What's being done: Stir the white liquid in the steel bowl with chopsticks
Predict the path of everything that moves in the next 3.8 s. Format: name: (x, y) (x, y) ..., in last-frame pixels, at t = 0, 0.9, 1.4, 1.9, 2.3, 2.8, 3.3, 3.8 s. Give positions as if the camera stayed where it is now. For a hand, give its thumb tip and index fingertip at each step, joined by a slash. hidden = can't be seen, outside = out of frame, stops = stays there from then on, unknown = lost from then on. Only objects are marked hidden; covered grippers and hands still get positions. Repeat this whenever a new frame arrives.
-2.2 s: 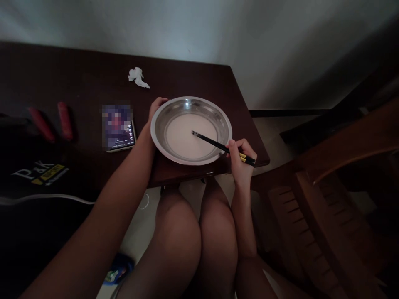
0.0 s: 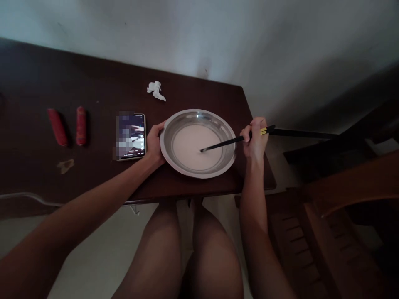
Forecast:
black chopsticks with gold bands: (238, 140) (228, 142) (228, 134) (231, 138) (230, 140) (225, 135) (233, 134) (230, 138)
right hand: (255, 118)/(251, 127) (252, 117)/(243, 131) (249, 119)/(240, 131) (254, 117)/(242, 130) (254, 118)/(240, 128) (246, 119)/(237, 129) (259, 116)/(243, 127) (256, 116)/(240, 129)

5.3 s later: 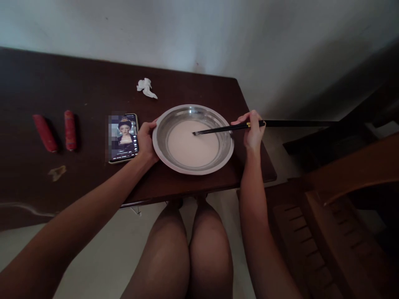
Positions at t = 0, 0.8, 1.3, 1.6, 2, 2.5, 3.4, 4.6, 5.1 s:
black chopsticks with gold bands: (229, 128) (230, 131) (219, 134) (228, 131) (225, 130) (230, 128) (222, 130) (228, 125) (233, 132)
right hand: (258, 108)/(241, 123) (255, 108)/(242, 125) (238, 115)/(234, 127) (266, 107)/(246, 124) (247, 115)/(244, 121) (254, 106)/(244, 121) (240, 113)/(235, 122) (245, 112)/(238, 119) (250, 110)/(241, 118)

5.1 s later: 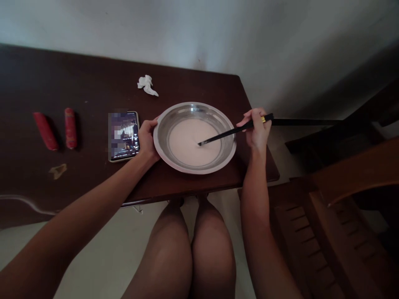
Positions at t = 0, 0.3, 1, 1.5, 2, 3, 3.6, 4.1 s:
black chopsticks with gold bands: (236, 130) (236, 125) (233, 123) (233, 127) (226, 130) (227, 131) (233, 127) (226, 130)
left hand: (159, 119)/(165, 110) (159, 116)/(165, 110) (160, 121)/(165, 112) (160, 118)/(165, 111) (156, 110)/(165, 112) (161, 113)/(167, 112) (161, 114)/(162, 120) (162, 112)/(163, 118)
right hand: (254, 108)/(244, 116) (255, 107)/(245, 117) (252, 108)/(243, 120) (256, 107)/(242, 122) (246, 110)/(238, 122) (245, 111)/(237, 121) (252, 108)/(240, 119) (243, 111)/(235, 121)

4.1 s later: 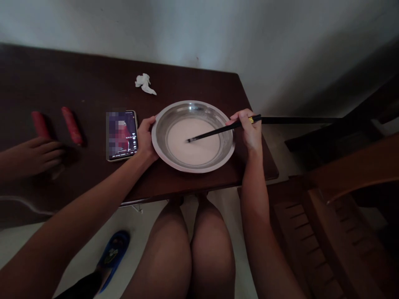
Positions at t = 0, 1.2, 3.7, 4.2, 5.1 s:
left hand: (160, 111)/(161, 117) (158, 116)/(160, 119) (148, 182)/(147, 175) (151, 117)/(162, 112) (163, 107)/(170, 106)

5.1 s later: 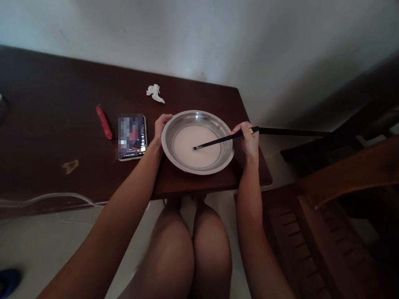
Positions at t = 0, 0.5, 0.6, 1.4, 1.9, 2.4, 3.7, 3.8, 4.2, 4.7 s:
black chopsticks with gold bands: (226, 139) (230, 134) (231, 138) (226, 138) (229, 133) (234, 137) (229, 134) (234, 135) (234, 138) (228, 135)
right hand: (243, 120)/(236, 132) (251, 119)/(240, 131) (253, 118)/(240, 131) (246, 119)/(238, 132) (251, 118)/(240, 130) (256, 118)/(242, 128) (250, 118)/(239, 129) (256, 118)/(243, 128) (255, 118)/(241, 130) (250, 119)/(239, 130)

